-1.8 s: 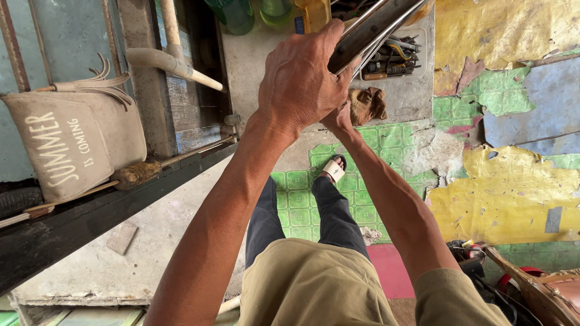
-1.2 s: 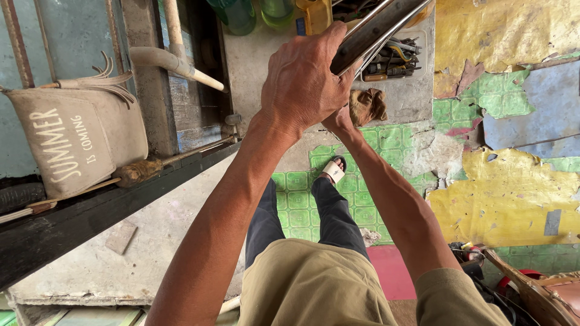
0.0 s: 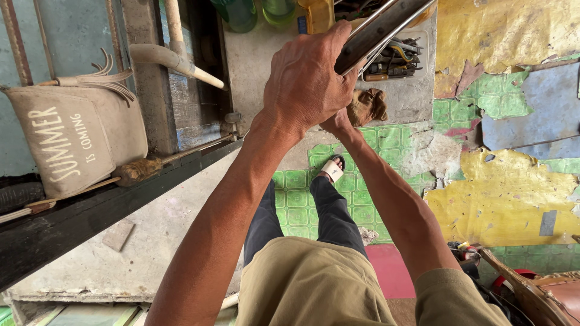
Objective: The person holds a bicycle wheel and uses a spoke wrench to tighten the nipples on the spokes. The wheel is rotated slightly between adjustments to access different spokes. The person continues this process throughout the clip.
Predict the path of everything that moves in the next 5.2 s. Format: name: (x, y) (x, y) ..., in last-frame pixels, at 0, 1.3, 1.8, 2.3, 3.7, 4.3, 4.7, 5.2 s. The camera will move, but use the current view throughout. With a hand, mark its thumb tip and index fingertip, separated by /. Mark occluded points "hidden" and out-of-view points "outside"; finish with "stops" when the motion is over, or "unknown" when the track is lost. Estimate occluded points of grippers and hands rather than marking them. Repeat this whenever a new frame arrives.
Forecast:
left hand: (356, 65)/(354, 29) (359, 65)/(355, 31) (362, 67)/(359, 30) (360, 64)/(348, 42) (361, 62)/(347, 45) (360, 65)/(348, 45) (361, 67)/(356, 33) (360, 66)/(349, 42)
right hand: (298, 107)/(305, 83) (299, 100)/(316, 82) (300, 105)/(312, 88) (307, 108)/(316, 94) (312, 98)/(322, 99) (312, 97)/(325, 92) (308, 96)/(323, 84) (301, 102)/(315, 85)

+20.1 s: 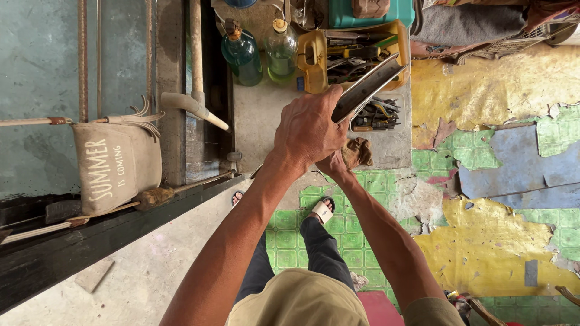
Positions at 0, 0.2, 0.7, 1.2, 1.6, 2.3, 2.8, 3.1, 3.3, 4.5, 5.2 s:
metal spoked bicycle wheel: (357, 94) (357, 94) (356, 95) (355, 93) (356, 93) (357, 94) (357, 93) (357, 93) (358, 93) (355, 85) (352, 82)
left hand: (348, 119)/(340, 102) (348, 119)/(340, 102) (349, 119)/(342, 100) (348, 116)/(337, 103) (350, 117)/(337, 105) (349, 117)/(339, 104) (348, 118)/(341, 101) (349, 118)/(342, 100) (350, 117)/(341, 101) (347, 109)/(332, 103) (343, 105)/(329, 100)
right hand: (306, 151)/(308, 145) (306, 152)/(308, 145) (306, 150)/(308, 143) (307, 148)/(309, 143) (308, 149)/(310, 144) (308, 146)/(311, 140) (306, 147)/(309, 141) (309, 145)/(312, 139) (309, 145)/(313, 139) (314, 156)/(317, 153) (310, 143)/(310, 138)

